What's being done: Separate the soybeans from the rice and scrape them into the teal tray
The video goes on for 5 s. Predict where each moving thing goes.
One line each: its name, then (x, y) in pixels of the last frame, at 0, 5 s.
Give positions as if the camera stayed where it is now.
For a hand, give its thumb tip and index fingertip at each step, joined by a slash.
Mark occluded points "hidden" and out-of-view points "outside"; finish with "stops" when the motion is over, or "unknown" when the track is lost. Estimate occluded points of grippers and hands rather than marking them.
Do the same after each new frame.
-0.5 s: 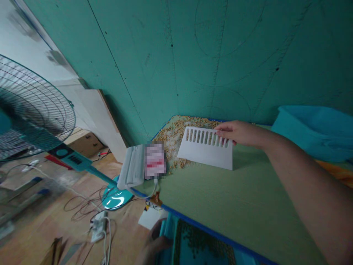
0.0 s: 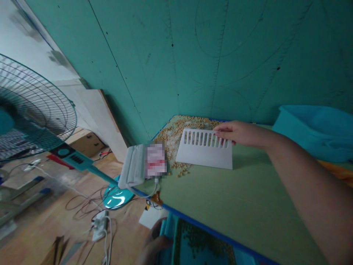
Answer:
white slotted plastic scraper: (206, 149) (203, 161)
right hand: (214, 136)/(209, 139) (208, 145)/(207, 147)

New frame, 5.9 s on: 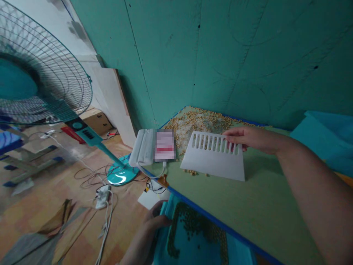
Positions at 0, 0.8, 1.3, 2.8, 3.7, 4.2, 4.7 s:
white slotted plastic scraper: (214, 155) (212, 171) (208, 182) (208, 185) (206, 183) (206, 184) (204, 186)
teal tray with soybeans: (200, 237) (192, 234) (183, 229) (195, 232) (189, 236) (190, 237) (192, 238)
left hand: (170, 219)/(173, 201) (168, 219)/(171, 198) (157, 209)/(163, 189) (169, 214)/(173, 195) (160, 222)/(167, 202) stops
right hand: (224, 141)/(219, 142) (221, 155)/(225, 157) (217, 165)/(223, 165) (220, 176)/(218, 173) (218, 173)/(217, 169) stops

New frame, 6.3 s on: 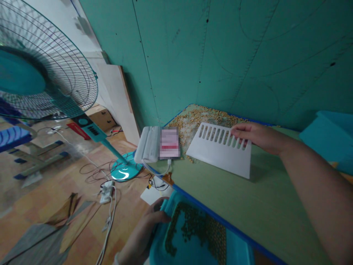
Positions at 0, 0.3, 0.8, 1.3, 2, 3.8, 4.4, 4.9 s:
white slotted plastic scraper: (221, 149) (220, 150) (219, 152) (219, 154) (219, 155) (213, 164) (210, 176) (212, 180)
teal tray with soybeans: (196, 234) (195, 234) (196, 235) (195, 234) (196, 235) (198, 233) (210, 234) (206, 235)
left hand: (167, 220)/(171, 201) (166, 219)/(170, 200) (167, 220)/(171, 203) (166, 220)/(170, 202) (167, 221)/(171, 203) (167, 215)/(169, 198) (179, 215)/(183, 198) unknown
right hand: (228, 133)/(229, 138) (228, 134)/(229, 138) (227, 135)/(228, 139) (226, 137)/(227, 141) (226, 138)/(227, 141) (221, 151)/(224, 152) (229, 168)/(228, 163) (229, 172)/(227, 166)

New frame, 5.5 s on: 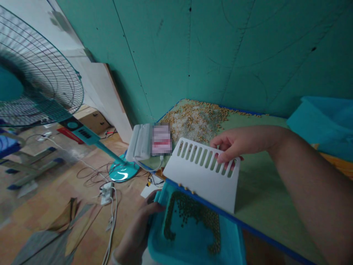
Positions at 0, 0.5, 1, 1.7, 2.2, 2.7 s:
white slotted plastic scraper: (204, 173) (210, 162) (219, 135) (241, 113) (254, 110) (248, 114)
right hand: (219, 165)/(216, 162) (234, 154)/(232, 156) (237, 124)/(237, 127) (259, 104)/(260, 106) (271, 102)/(267, 105) (262, 111)/(259, 112)

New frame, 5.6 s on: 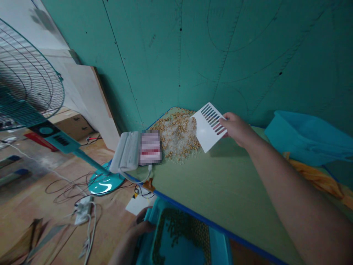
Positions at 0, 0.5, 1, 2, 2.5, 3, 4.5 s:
white slotted plastic scraper: (209, 127) (203, 127) (228, 105) (200, 137) (202, 138) (202, 141) (209, 147)
teal tray with soybeans: (183, 239) (183, 239) (182, 239) (183, 239) (185, 240) (185, 241) (191, 243)
left hand: (151, 225)/(155, 210) (152, 225)/(155, 209) (151, 226)/(154, 209) (152, 227)/(154, 210) (153, 226)/(156, 210) (154, 226)/(156, 212) (157, 232)/(162, 214)
right hand: (219, 120)/(218, 122) (214, 120)/(214, 122) (244, 105)/(246, 104) (216, 137)/(219, 137) (216, 137)/(220, 137) (216, 139)/(221, 139) (223, 146)/(224, 145)

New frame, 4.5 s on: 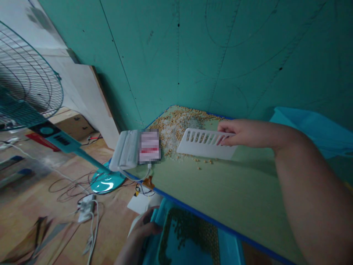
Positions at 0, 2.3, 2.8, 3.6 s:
white slotted plastic scraper: (207, 144) (197, 174) (193, 181) (224, 121)
teal tray with soybeans: (190, 239) (201, 244) (201, 246) (201, 236)
left hand: (156, 228)/(161, 211) (167, 233)/(171, 212) stops
right hand: (221, 143)/(223, 142) (209, 167)/(205, 162) (205, 178)/(199, 172) (236, 119)/(235, 117)

